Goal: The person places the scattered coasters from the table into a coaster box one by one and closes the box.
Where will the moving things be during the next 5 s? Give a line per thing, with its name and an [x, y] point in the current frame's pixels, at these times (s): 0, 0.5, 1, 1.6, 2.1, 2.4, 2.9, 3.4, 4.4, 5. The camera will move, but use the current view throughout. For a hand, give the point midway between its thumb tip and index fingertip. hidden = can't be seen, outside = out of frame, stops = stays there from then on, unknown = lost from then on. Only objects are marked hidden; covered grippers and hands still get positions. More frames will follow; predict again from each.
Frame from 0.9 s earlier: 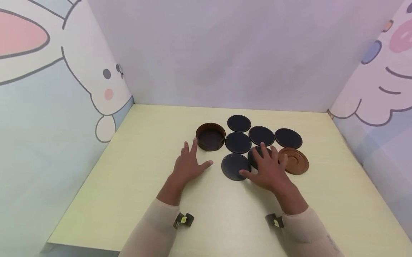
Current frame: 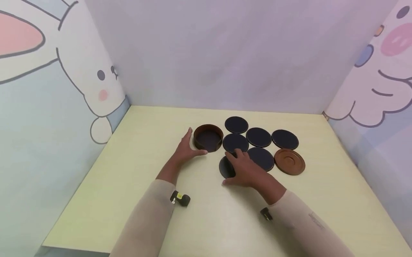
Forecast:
round black coaster: [232, 167] [232, 167] [231, 167] [231, 168] [228, 167] [228, 163] [229, 155] [226, 147] [211, 135] [207, 137]
right hand: [225, 169] [224, 170] [224, 170] [225, 172] [225, 169] [225, 164] [224, 156] [221, 147] [209, 134] [203, 134]

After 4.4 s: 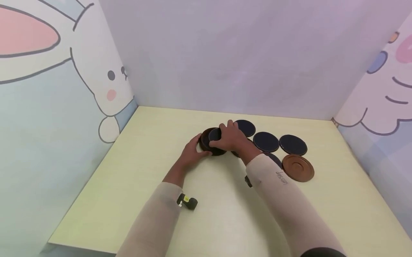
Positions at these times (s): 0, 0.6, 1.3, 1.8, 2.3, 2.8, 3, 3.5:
right hand: [217, 136] [211, 137] [209, 137] [208, 136] [209, 136] [219, 127] [224, 125] [235, 129]

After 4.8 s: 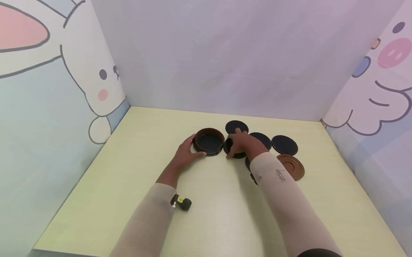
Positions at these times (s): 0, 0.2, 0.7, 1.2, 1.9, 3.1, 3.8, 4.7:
round black coaster: hidden [236, 148] [236, 148] [236, 148] [236, 145] [233, 125] [219, 126] [210, 135]

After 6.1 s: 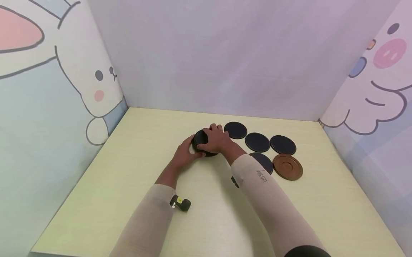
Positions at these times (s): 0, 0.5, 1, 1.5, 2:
right hand: [200, 138] [201, 137] [205, 133] [212, 130] [228, 126]

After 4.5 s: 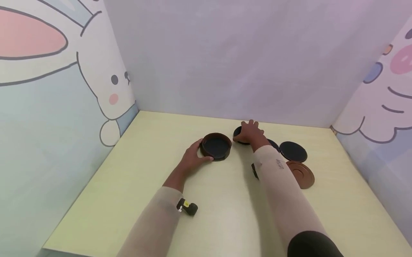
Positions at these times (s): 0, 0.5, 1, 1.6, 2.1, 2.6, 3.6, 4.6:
round black coaster: [245, 135] [246, 136] [247, 141] [238, 143] [224, 141] [215, 145] stops
right hand: [239, 131] [239, 132] [241, 136] [231, 138] [217, 137] [211, 141] [208, 144] [223, 136]

